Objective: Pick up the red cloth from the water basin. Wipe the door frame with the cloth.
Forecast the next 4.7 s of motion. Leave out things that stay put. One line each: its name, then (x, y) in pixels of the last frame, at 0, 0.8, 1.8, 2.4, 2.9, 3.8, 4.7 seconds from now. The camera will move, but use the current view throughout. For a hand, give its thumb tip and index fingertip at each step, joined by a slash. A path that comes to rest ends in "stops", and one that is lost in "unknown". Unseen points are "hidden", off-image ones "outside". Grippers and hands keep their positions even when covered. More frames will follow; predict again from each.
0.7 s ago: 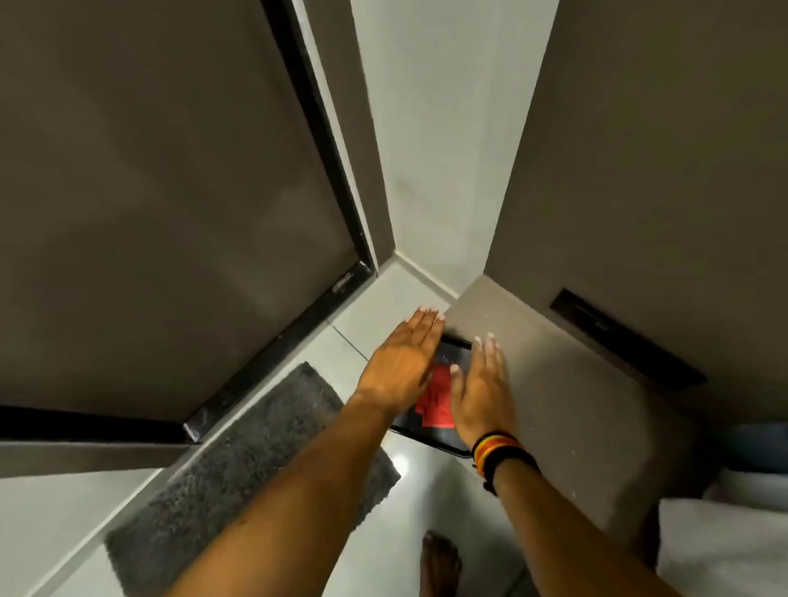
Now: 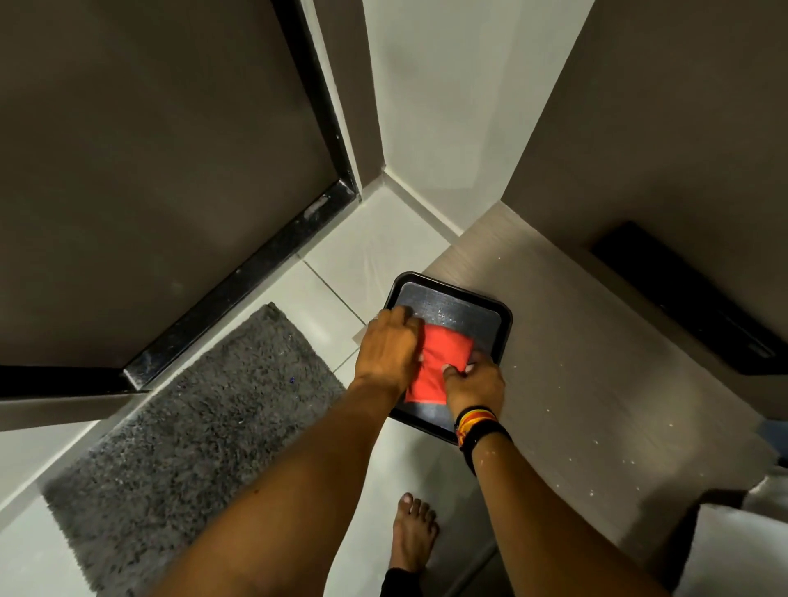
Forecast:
left hand: (414, 352)/(415, 317) outside unknown
right hand: (448, 369)/(462, 361) outside unknown

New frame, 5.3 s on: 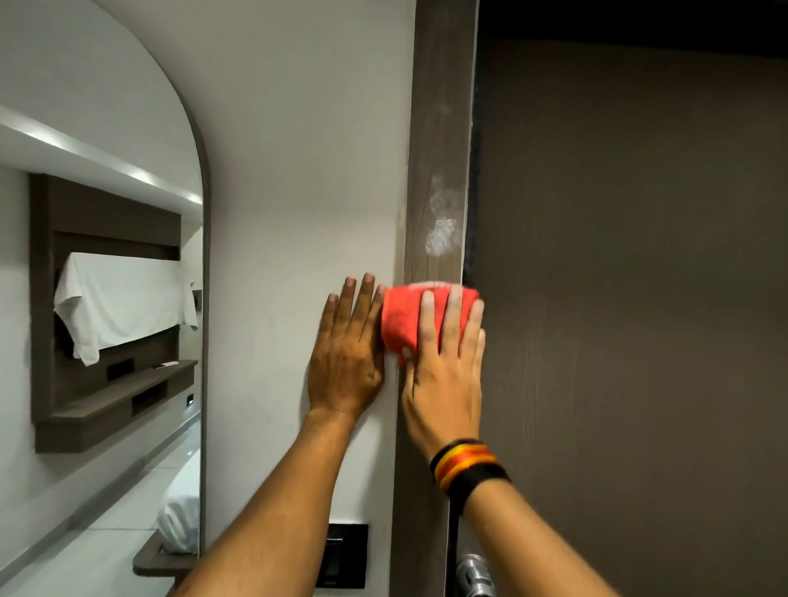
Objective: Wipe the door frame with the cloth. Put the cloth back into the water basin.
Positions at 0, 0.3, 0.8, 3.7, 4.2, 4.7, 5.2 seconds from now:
red cloth: (428, 319) (431, 243) (432, 197) (475, 562) outside outside hidden
left hand: (386, 328)/(371, 282) (374, 326)/(372, 284) (377, 326)/(374, 285) (460, 568)/(452, 554) outside outside unknown
right hand: (409, 348)/(434, 297) (414, 274)/(435, 220) (415, 228)/(440, 170) outside/(494, 514) outside outside unknown

